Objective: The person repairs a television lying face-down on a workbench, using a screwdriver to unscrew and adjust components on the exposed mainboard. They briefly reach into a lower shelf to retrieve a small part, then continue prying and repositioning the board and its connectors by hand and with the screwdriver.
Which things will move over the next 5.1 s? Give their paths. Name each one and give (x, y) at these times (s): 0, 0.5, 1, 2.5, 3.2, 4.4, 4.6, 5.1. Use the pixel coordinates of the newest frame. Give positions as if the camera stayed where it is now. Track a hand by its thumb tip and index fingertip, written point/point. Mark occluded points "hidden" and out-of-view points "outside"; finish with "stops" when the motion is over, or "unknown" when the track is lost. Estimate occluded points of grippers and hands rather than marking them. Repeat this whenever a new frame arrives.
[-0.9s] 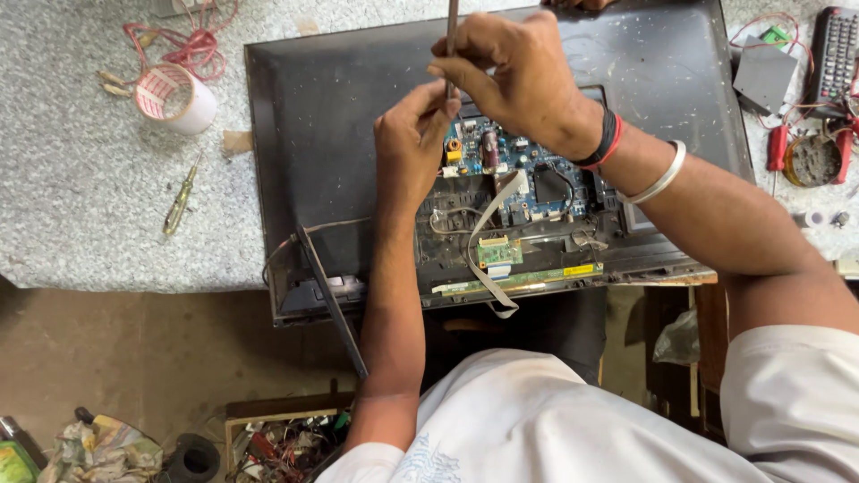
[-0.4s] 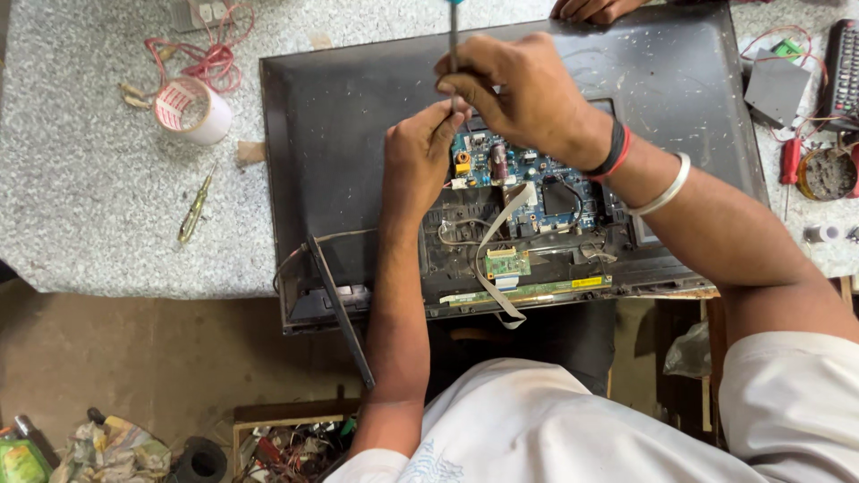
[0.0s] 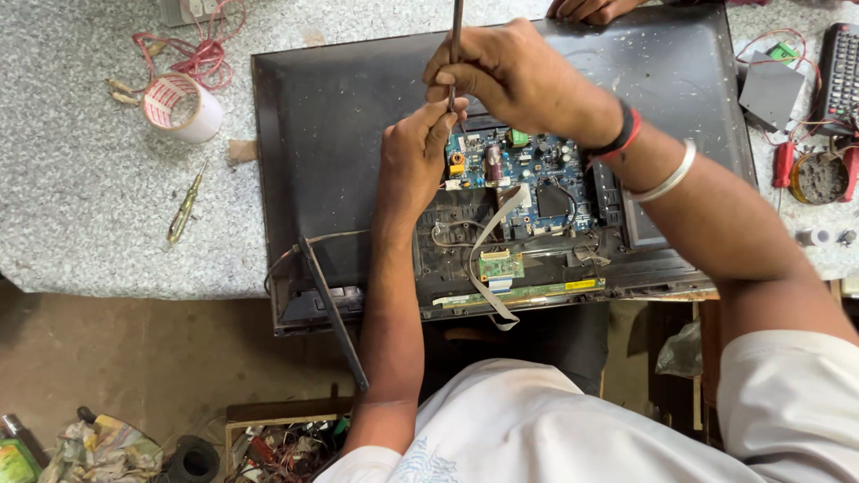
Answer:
long screwdriver with blue handle: (455, 47) (444, 65) (786, 156) (824, 236) (721, 194) (761, 223) (754, 216) (780, 214)
left hand: (454, 111)/(460, 99) (443, 152)/(444, 123) (437, 151)/(436, 134) (507, 273)/(494, 255) (248, 163)/(238, 156) (542, 268)/(540, 252) (540, 262)/(541, 252) (568, 268)/(571, 254)
right hand: (440, 69)/(439, 72) (441, 80)/(443, 81) (845, 72)/(803, 111) (811, 232)/(814, 222) (744, 199)/(738, 194) (723, 227)/(712, 201) (716, 219)/(706, 196) (752, 218)/(741, 192)

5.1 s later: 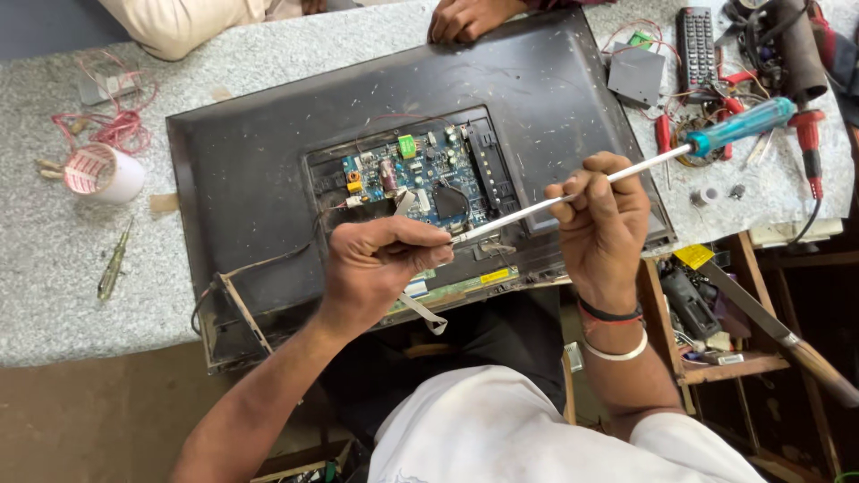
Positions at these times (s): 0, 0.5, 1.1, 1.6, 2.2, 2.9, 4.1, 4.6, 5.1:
long screwdriver with blue handle: (625, 173) (647, 159) (660, 121) (651, 117) (553, 42) (499, 63) (483, 58) (477, 66) (485, 56)
left hand: (444, 255)/(442, 240) (465, 223)/(465, 207) (485, 175)/(482, 133) (498, 186)/(480, 100) (451, 126)/(456, 118) (452, 134)/(465, 123) stops
right hand: (603, 181)/(592, 160) (615, 163)/(603, 150) (639, 120)/(628, 110) (635, 114)/(623, 107) (604, 13)/(593, 23) (514, 39)/(513, 49) (482, 41)/(487, 40) (475, 54)/(477, 53) (477, 57)/(485, 62)

